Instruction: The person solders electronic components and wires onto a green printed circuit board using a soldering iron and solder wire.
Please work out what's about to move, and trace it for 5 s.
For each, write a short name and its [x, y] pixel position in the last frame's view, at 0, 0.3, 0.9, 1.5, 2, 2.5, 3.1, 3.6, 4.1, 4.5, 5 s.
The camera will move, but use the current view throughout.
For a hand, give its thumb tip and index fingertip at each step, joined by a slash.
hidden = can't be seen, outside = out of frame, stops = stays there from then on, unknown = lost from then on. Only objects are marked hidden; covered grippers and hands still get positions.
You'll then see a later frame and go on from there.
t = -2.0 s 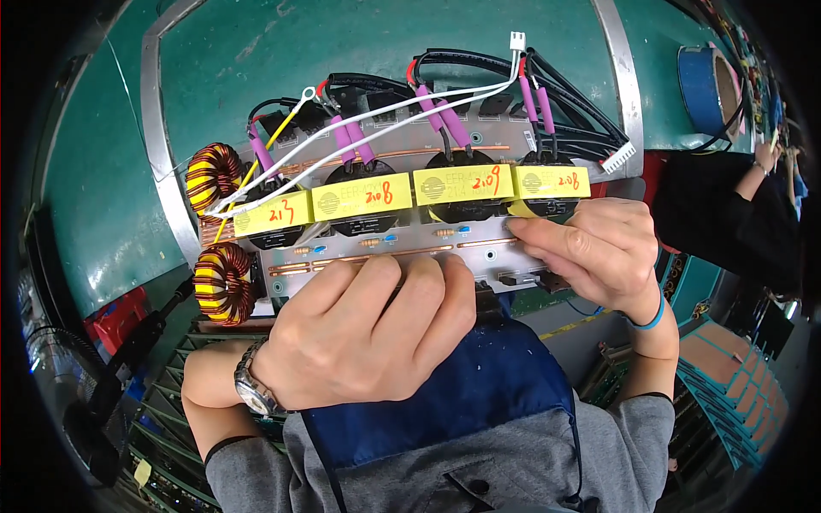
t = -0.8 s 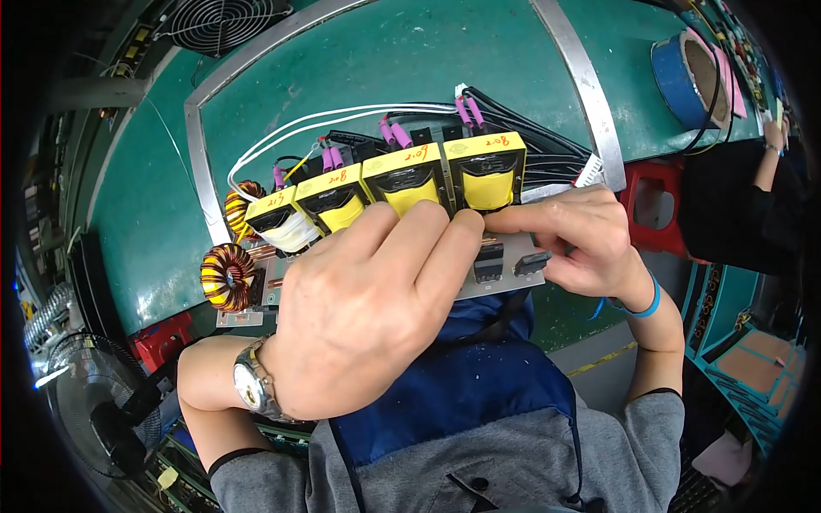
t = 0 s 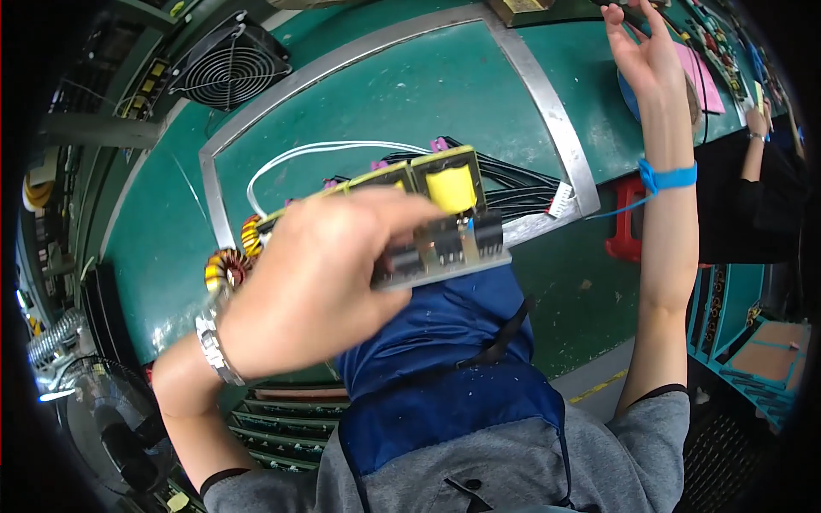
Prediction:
green circuit board with yellow transformers marked in red: [378, 231] [339, 189] [324, 177] [371, 200] [377, 268] [379, 278] [383, 275] [385, 280] [387, 283] stops
black-handled soldering iron: hidden outside [499, 60] [517, 91] [521, 164] [533, 178] [621, 0] hidden hidden hidden hidden
left hand: [385, 278]/[431, 225] [371, 200]/[381, 170] [357, 168]/[370, 139] [382, 226]/[398, 192] [414, 333]/[441, 276] [424, 320]/[440, 291] [415, 337]/[446, 297] [433, 322]/[444, 298] [434, 324]/[442, 304] [435, 322]/[441, 306] [429, 328]/[443, 303]
right hand: [642, 2]/[625, 9] [643, 6]/outside [409, 146]/[465, 69] [450, 190]/[492, 120] [485, 275]/[502, 227] [497, 277]/[516, 235] [648, 13]/[629, 8] [521, 282]/[531, 273] [507, 292]/[487, 282] stops

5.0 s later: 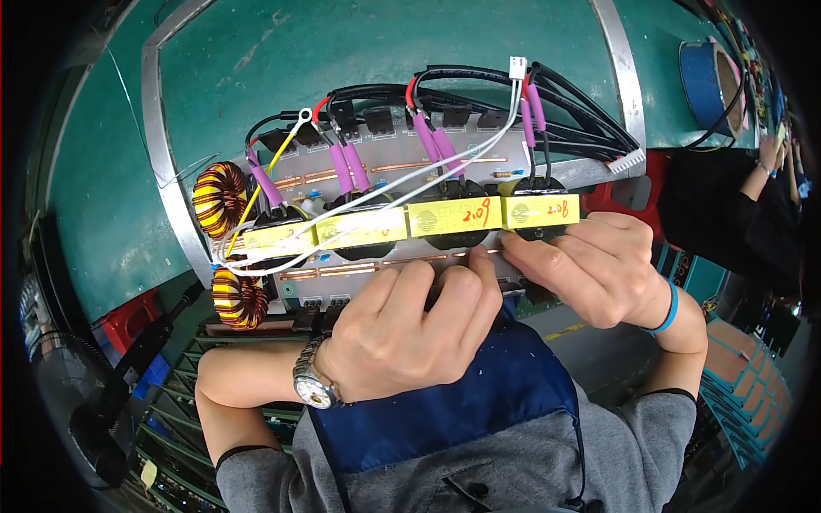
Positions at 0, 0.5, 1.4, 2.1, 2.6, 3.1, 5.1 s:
green circuit board with yellow transformers marked in red: [391, 218] [394, 222] [389, 226] [383, 215] [371, 180] [381, 109] [322, 139]
thin silver solder wire: [132, 109] [132, 109] [132, 109] [132, 109] [132, 109] hidden outside
left hand: [442, 282]/[469, 252] [446, 282]/[475, 252] [445, 278]/[482, 246] [441, 288]/[496, 242] [449, 282]/[521, 219] [507, 106]/[489, 47] [273, 17]/outside
right hand: [546, 254]/[530, 237] [515, 245]/[531, 244] [536, 257]/[522, 239] [576, 250]/[571, 227] [639, 191]/[636, 168] [612, 160]/[649, 101] unknown

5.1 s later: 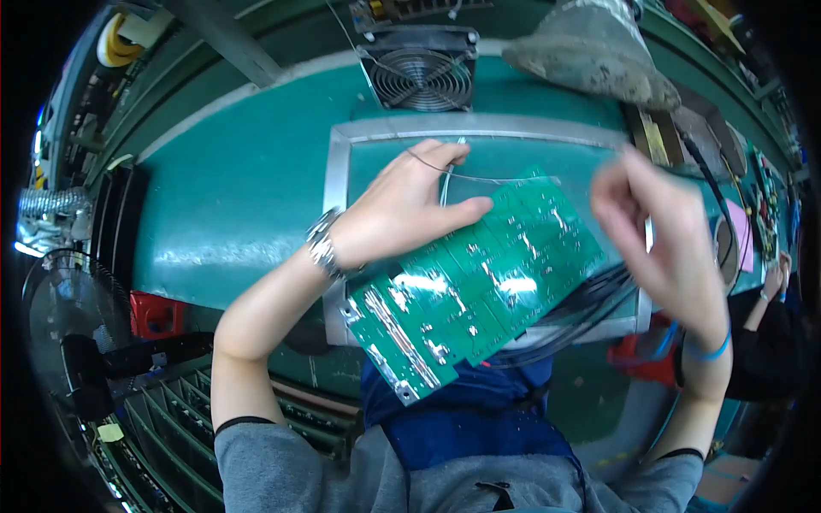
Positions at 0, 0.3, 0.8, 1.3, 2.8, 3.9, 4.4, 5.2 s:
green circuit board with yellow transformers marked in red: [472, 282] [485, 279] [485, 279] [485, 279] [485, 279] [485, 279] [485, 279] [504, 281]
black-handled soldering iron: [693, 151] [693, 151] [693, 151] [693, 151] [693, 151] [705, 158] [752, 223] [626, 249]
thin silver solder wire: [462, 176] [447, 202] [479, 171] [437, 157] [442, 246] [406, 131] [406, 117] [400, 120]
circuit board with yellow transformers and coils: [417, 9] [417, 9] outside outside [242, 200] [274, 175] stops
left hand: [479, 200]/[464, 163] [328, 76]/[328, 66] outside outside [204, 267]/[206, 254] [524, 196]/[508, 197] [527, 195]/[513, 199] [528, 187]/[519, 196]
right hand: [609, 209]/[615, 204] [613, 334]/[622, 333] [639, 384]/[640, 375] [632, 395]/[634, 385] [574, 397]/[576, 387] [718, 173]/[706, 178] [752, 269]/[749, 251] [584, 280]/[616, 245]

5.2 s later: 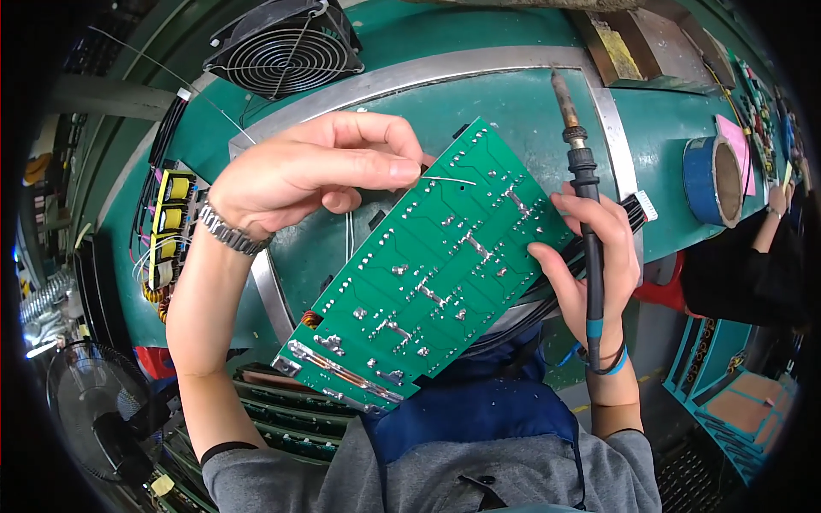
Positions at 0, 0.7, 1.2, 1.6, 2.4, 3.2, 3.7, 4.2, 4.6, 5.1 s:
green circuit board with yellow transformers marked in red: [434, 269] [433, 265] [433, 259] [438, 258] [430, 251] stops
black-handled soldering iron: [586, 199] [572, 194] [568, 189] [567, 194] [662, 181] [624, 153] [605, 137] [605, 135] [604, 136] [636, 145]
thin silver solder wire: [246, 136] [276, 133] [275, 127] [284, 126] [262, 114] [271, 201] [277, 198] [279, 193] [268, 174] [257, 153]
left hand: [410, 162]/[406, 175] [429, 160]/[415, 170] [416, 162]/[412, 177] [424, 174]/[407, 178] [428, 186]/[409, 186] [421, 197]/[413, 190] [427, 202]/[424, 193] [429, 202]/[426, 195] unknown
right hand: [536, 247]/[570, 198] [537, 240]/[561, 202] [537, 239]/[556, 201] [537, 241]/[556, 199] [713, 211]/[691, 164] [655, 104]/[638, 121] [626, 84]/[607, 107] [625, 76]/[609, 107] [623, 75]/[610, 109] [685, 105]/[649, 114]

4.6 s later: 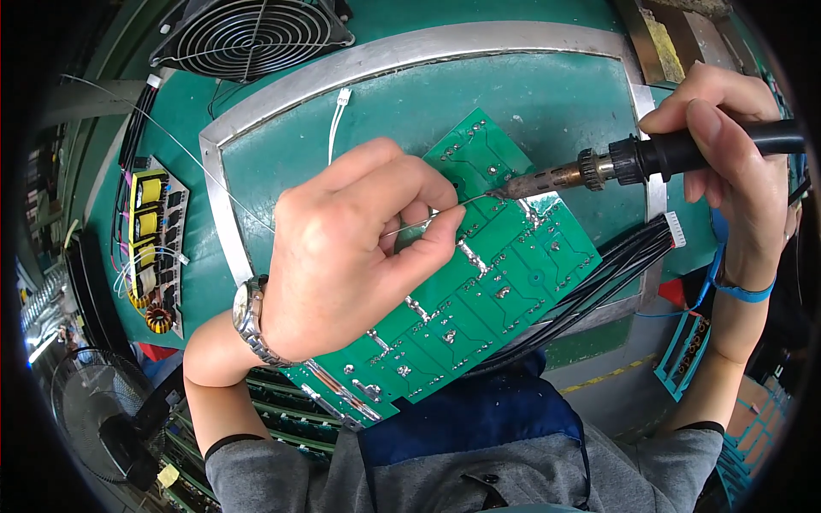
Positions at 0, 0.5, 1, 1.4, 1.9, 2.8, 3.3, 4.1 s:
green circuit board with yellow transformers marked in red: [443, 278] [443, 278] [432, 282] [433, 277] [433, 275] [440, 272] [437, 272] [427, 264]
black-handled soldering iron: [654, 156] [691, 179] [611, 213] [610, 207] [703, 224] [639, 123] [692, 174] [758, 268]
thin silver solder wire: [235, 184] [219, 153] stops
right hand: [706, 106]/[672, 132] [765, 169]/[714, 150] [566, 250]/[589, 199] [571, 247]/[593, 203] [779, 258]/[738, 190] [683, 81]/[657, 100] [755, 139]/[721, 140] [760, 282]/[765, 266]

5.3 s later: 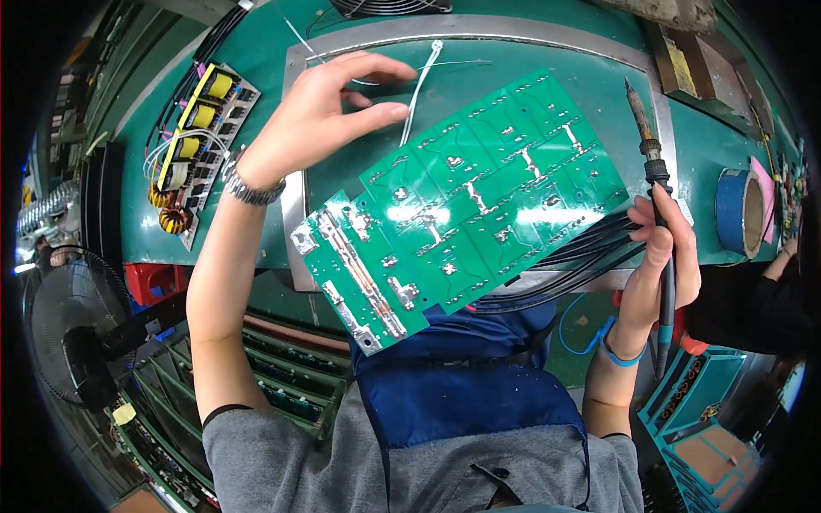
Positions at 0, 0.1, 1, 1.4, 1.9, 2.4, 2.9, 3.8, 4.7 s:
green circuit board with yellow transformers marked in red: [462, 203] [462, 203] [462, 203] [462, 203] [455, 205] [460, 186] [477, 175] [488, 174] [454, 194]
black-handled soldering iron: [658, 192] [654, 191] [656, 198] [661, 208] [657, 188] [647, 200] [668, 210] [655, 180] [656, 174]
thin silver solder wire: [316, 55] [316, 55] [377, 68] [308, 121] [291, 204] [306, 165] [259, 95] [309, 132] [296, 130]
left hand: [400, 110]/[411, 74] [415, 104]/[422, 67] [369, 81]/[356, 88] [301, 126]/[314, 117] [293, 209]/[298, 196] [302, 189]/[308, 183] [279, 114]/[294, 119] [293, 143]/[303, 141] [313, 154]/[321, 143]
right hand: [666, 229]/[662, 187] [660, 224]/[658, 185] [658, 214]/[659, 186] [663, 224]/[664, 193] [634, 188]/[651, 161] [614, 206]/[643, 174] [649, 217]/[662, 187] [620, 190]/[640, 155] [629, 184]/[649, 151]

